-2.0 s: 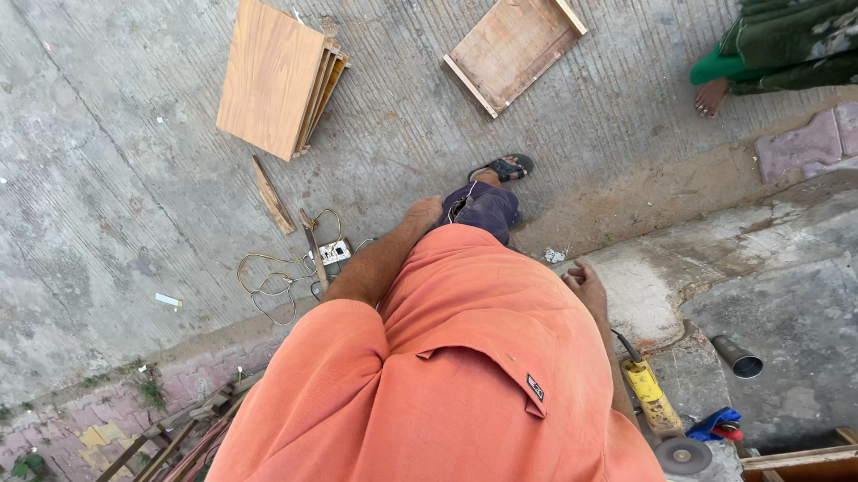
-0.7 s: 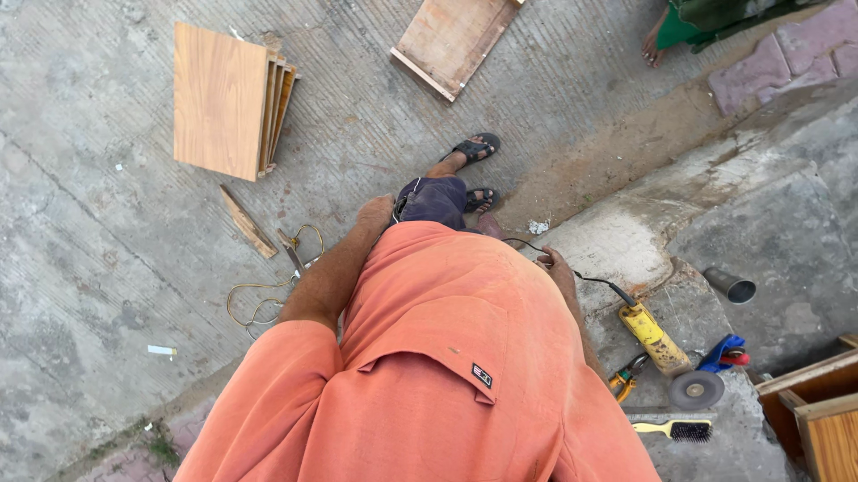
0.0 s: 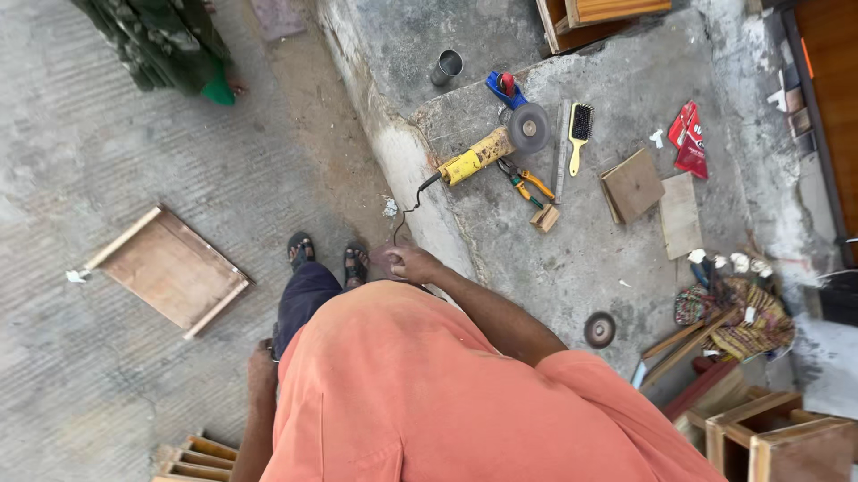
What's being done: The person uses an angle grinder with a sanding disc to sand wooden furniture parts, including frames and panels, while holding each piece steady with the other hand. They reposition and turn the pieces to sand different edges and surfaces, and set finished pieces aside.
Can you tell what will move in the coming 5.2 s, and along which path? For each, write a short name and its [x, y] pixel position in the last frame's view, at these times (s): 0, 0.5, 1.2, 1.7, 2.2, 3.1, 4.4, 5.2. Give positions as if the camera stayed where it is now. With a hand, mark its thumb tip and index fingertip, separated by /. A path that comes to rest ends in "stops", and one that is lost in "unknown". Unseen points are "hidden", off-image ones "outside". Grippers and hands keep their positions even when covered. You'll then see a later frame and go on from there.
glossy orange wood-grain panel with legs: [617, 9] [617, 9] [617, 9] [617, 9] [617, 9] outside [572, 328] [557, 328]
left hand: [288, 340]/[273, 329] [236, 274]/[217, 259] [265, 204]/[251, 186] [329, 128]/[319, 109] [522, 9]/[514, 18] outside [585, 287]/[587, 289] [519, 290]/[519, 275]
right hand: [388, 269]/[380, 249] [392, 269]/[394, 249] [414, 271]/[421, 260] [433, 262]/[445, 260] [367, 272]/[376, 283] [362, 268]/[375, 275] [527, 387]/[522, 390] [534, 398]/[542, 401]

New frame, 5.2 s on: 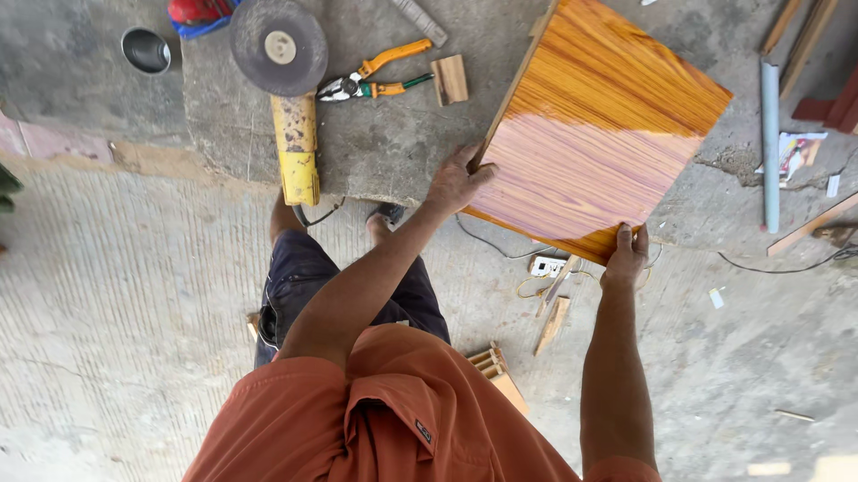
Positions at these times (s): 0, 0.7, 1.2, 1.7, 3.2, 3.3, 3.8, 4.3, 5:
glossy orange wood-grain panel with legs: [597, 127] [626, 122] [624, 128] [626, 109] [635, 126] [630, 134] [602, 130] [593, 128] [603, 121]
left hand: [501, 167]/[491, 137] [514, 166]/[499, 133] [490, 207]/[490, 170] [458, 244]/[463, 213] outside outside outside outside outside
right hand: [626, 222]/[641, 210] [659, 198]/[673, 192] [650, 199]/[677, 199] [598, 182]/[640, 172] [529, 139]/[594, 106] [525, 145]/[589, 120] [486, 123]/[546, 97] [476, 123]/[523, 86] [497, 103]/[545, 58]

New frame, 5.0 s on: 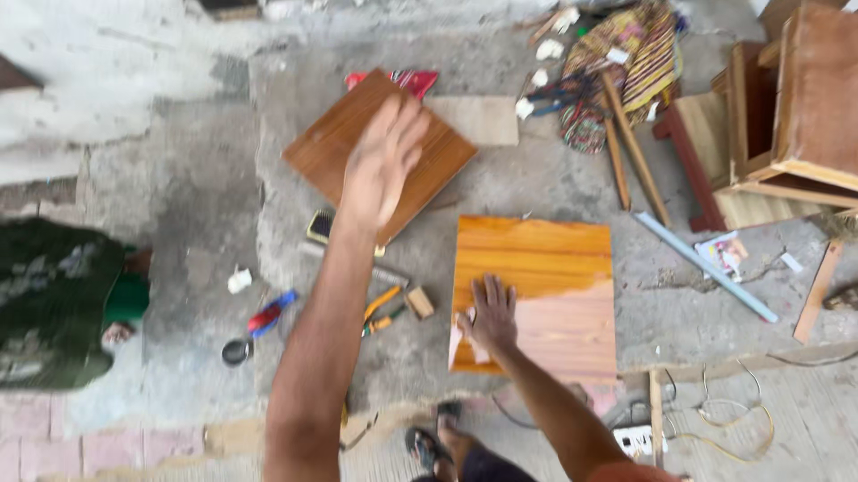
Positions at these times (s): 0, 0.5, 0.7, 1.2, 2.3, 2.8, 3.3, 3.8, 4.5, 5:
yellow angle grinder: [325, 387] [325, 387] [325, 387] [321, 370] outside outside outside outside outside outside
left hand: [388, 152]/[391, 117] [390, 434]/[393, 423] [362, 446]/[354, 433] [352, 376]/[305, 370] outside outside outside/[487, 472] outside/[467, 481] outside/[400, 457] outside
right hand: [457, 313]/[474, 276] [497, 402]/[502, 358] [508, 472]/[511, 425] outside/[549, 455] outside/[414, 475] outside outside outside outside [542, 370]/[533, 331]

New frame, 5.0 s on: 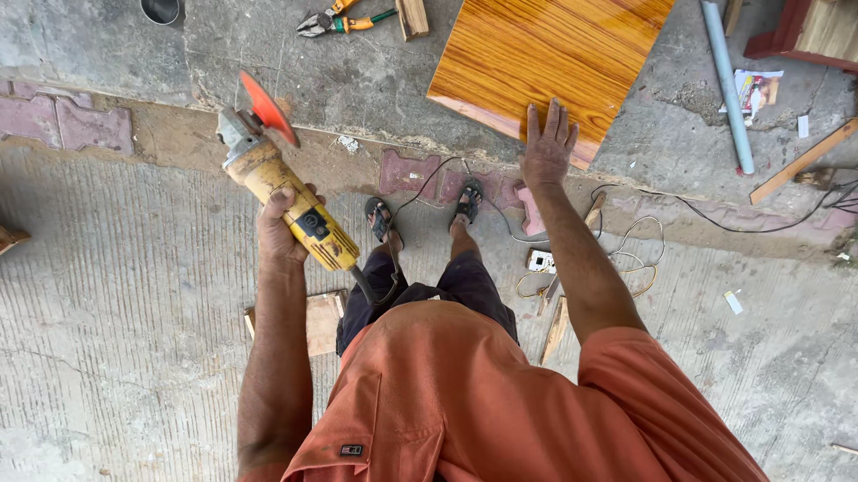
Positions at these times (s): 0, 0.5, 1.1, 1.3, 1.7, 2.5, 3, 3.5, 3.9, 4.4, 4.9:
yellow angle grinder: [275, 187] [320, 202] [327, 186] [324, 193] [324, 187] [353, 159] [357, 168] [422, 133] [529, 103] [583, 122] [543, 33]
glossy orange wood-grain panel with legs: [550, 64] [549, 59] [545, 59] [542, 61] [546, 50] [628, 2] outside [558, 45] [570, 54] [574, 6] [593, 36]
left hand: [289, 192]/[297, 179] [336, 207]/[332, 191] [346, 197]/[338, 179] [342, 203]/[333, 184] [345, 201]/[329, 176] [375, 176]/[363, 152] [381, 186]/[361, 158] [447, 171]/[420, 122] [535, 152]/[517, 81] [585, 168]/[571, 93] [532, 90]/[524, 14]
right hand: [520, 148]/[532, 98] [503, 178]/[513, 146] [541, 137]/[538, 124] [535, 121]/[537, 117] [557, 121]/[550, 117] [703, 26]/[727, 12] [568, 86]/[607, 64] [562, 140]/[599, 116] [560, 138]/[606, 112] [578, 135]/[601, 110] [584, 136]/[604, 116]

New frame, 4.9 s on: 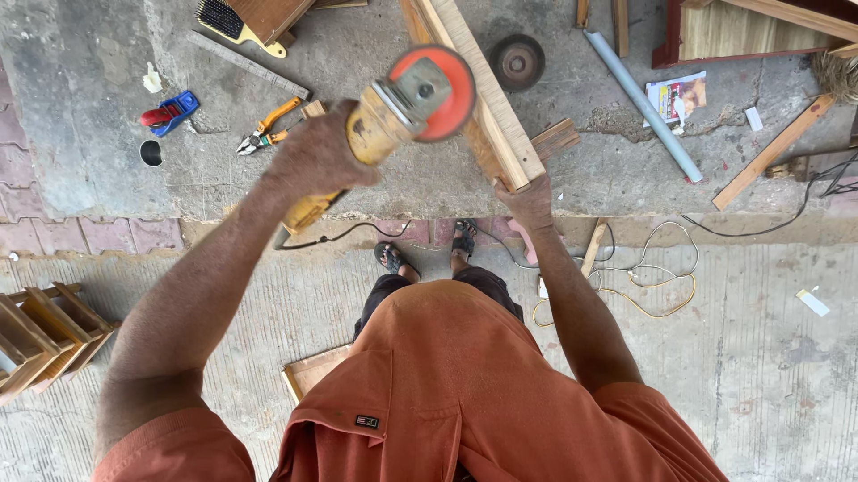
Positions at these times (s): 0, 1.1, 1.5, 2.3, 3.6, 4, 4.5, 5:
yellow angle grinder: [373, 131] [367, 121] [373, 132] [402, 176] [277, 217] [269, 226] [303, 200] [327, 188]
glossy orange wood-grain panel with legs: [480, 94] [480, 98] [473, 101] [442, 91] [486, 122] [488, 153] [492, 147] [485, 155]
left hand: [374, 179]/[356, 119] [366, 171]/[350, 110] [369, 179]/[356, 119] [398, 219]/[387, 160] [308, 241]/[278, 206] [302, 253]/[270, 218] [326, 239]/[290, 190] [342, 236]/[308, 177]
right hand: [494, 183]/[509, 161] [496, 190]/[508, 177] [491, 191]/[501, 174] [480, 196]/[503, 165] [503, 144]/[517, 91] [482, 178]/[483, 118] [570, 192]/[580, 143] [562, 193]/[603, 150]

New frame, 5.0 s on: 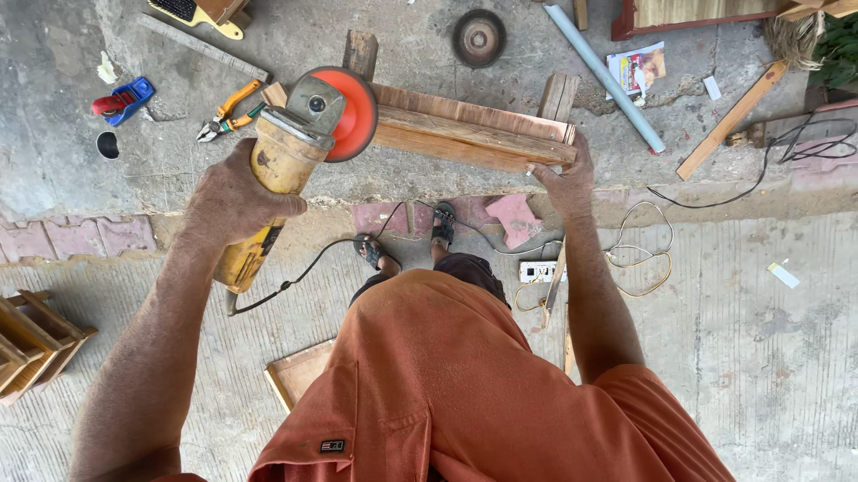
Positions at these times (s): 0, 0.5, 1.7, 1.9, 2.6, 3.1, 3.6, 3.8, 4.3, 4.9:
yellow angle grinder: [282, 163] [375, 170] [315, 157] [241, 193] [251, 259] [245, 247] [295, 174] [313, 157] [362, 152] [335, 132]
glossy orange wood-grain panel with legs: [449, 130] [463, 133] [446, 130] [437, 123] [459, 88] [473, 95] [472, 99] [481, 88] [479, 88] [487, 92]
left hand: [300, 212]/[262, 153] [381, 222]/[354, 156] [334, 206]/[297, 160] [274, 224]/[231, 189] [279, 276]/[255, 253] [275, 266]/[246, 243] [322, 214]/[282, 170] [334, 202]/[292, 149] [374, 194]/[342, 144] [353, 170]/[315, 131]
right hand: [528, 166]/[566, 119] [523, 168]/[547, 132] [521, 170]/[545, 130] [522, 168]/[545, 136] [482, 130]/[502, 66] [451, 124]/[457, 58] [541, 143]/[570, 87] [551, 133]/[586, 78] [558, 132]/[586, 80] [559, 130]/[588, 78]

